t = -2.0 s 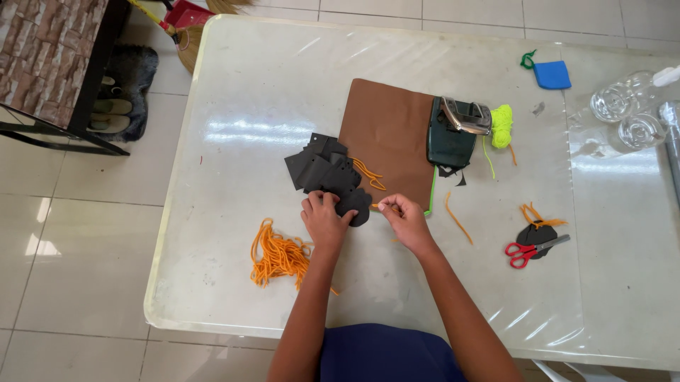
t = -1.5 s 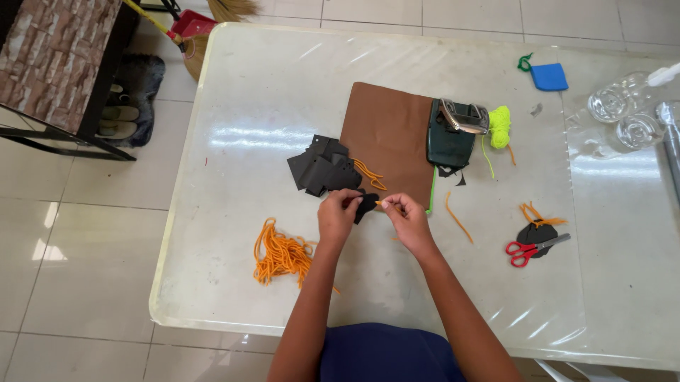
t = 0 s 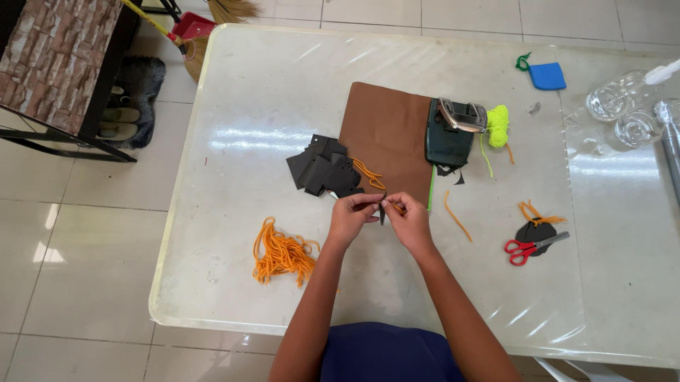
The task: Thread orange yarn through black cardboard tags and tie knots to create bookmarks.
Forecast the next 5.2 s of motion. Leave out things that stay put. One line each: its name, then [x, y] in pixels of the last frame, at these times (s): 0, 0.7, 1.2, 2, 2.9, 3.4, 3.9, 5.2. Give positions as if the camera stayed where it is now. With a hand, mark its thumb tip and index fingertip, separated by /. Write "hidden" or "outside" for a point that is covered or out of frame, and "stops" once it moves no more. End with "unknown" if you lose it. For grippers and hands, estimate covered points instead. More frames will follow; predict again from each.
black oval cardboard tag: [381, 209] [385, 201] [381, 215] [380, 208] [376, 217] [380, 217] [379, 217] [380, 225]
orange yarn strand: [394, 207] [383, 206] [382, 213] [386, 206] [378, 203] [391, 198] [389, 203] [383, 204]
left hand: [376, 205]/[381, 195] [374, 203]/[373, 183] [367, 198]/[366, 181] [372, 194]/[379, 197] [372, 187]/[376, 192] [386, 191]/[385, 186] [388, 194]/[391, 190] [383, 191]/[387, 191]
right hand: [385, 202]/[386, 203] [392, 207]/[385, 181] [396, 211]/[394, 208] [396, 204]/[395, 197] [396, 199]/[394, 196] [396, 195]/[398, 186] [393, 195]/[391, 189] [391, 204]/[389, 194]

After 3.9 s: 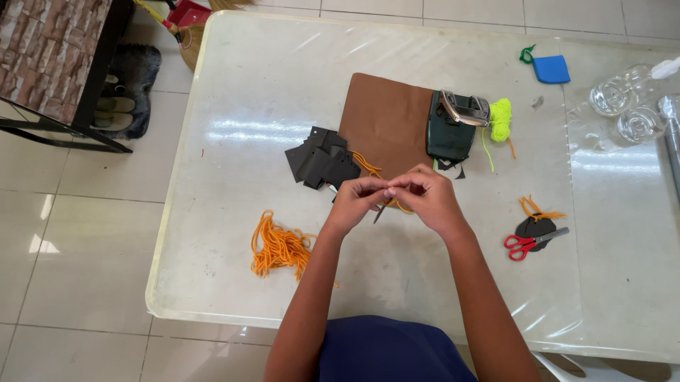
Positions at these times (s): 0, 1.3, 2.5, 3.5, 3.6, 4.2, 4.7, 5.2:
black oval cardboard tag: [379, 213] [380, 221] [385, 222] [398, 215] [402, 214] [399, 206] [383, 197] [398, 214]
orange yarn strand: [390, 199] [383, 200] [388, 199] [395, 197] [395, 196] [398, 186] [396, 183] [400, 187]
left hand: [389, 190]/[392, 186] [384, 187]/[387, 187] [389, 191]/[391, 188] [388, 190]/[390, 188] [388, 190]/[389, 187] [381, 182]/[381, 182] [369, 177]/[369, 178] [393, 195]/[393, 189]
right hand: [394, 192]/[392, 185] [392, 200]/[390, 191] [391, 193]/[400, 197] [406, 189]/[405, 179] [408, 186]/[409, 178] [419, 182]/[425, 179] [424, 183]/[432, 181] [414, 183]/[421, 172]

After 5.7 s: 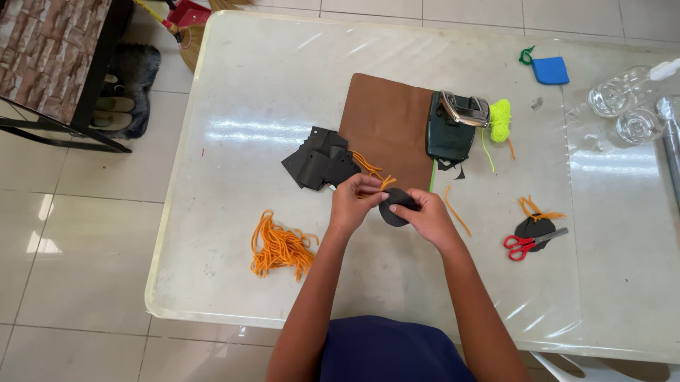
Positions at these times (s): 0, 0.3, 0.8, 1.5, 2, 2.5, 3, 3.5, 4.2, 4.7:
black oval cardboard tag: [396, 207] [397, 209] [397, 204] [395, 201] [388, 208] [389, 213] [386, 216] [383, 213] [384, 209] [383, 207]
left hand: [385, 195]/[378, 184] [385, 193]/[379, 180] [384, 189]/[380, 197] [384, 199]/[362, 213] [382, 193]/[380, 189] [391, 197]/[390, 190] [389, 199]/[386, 192] [386, 195]/[386, 189] stops
right hand: [393, 208]/[396, 205] [392, 210]/[389, 203] [393, 204]/[392, 195] [394, 199]/[392, 187] [393, 195]/[389, 190] [396, 188]/[394, 185] [394, 192]/[393, 187] [395, 189]/[393, 185] [404, 182]/[402, 184] [402, 184]/[402, 186]

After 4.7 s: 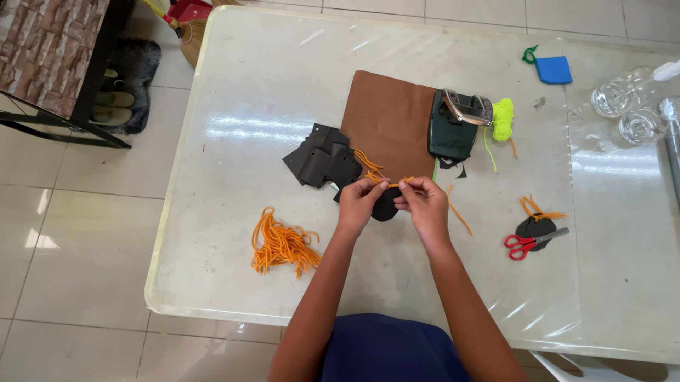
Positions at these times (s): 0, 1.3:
black oval cardboard tag: [385, 205] [402, 214]
right hand: [404, 182]/[404, 185] [408, 207]/[408, 206]

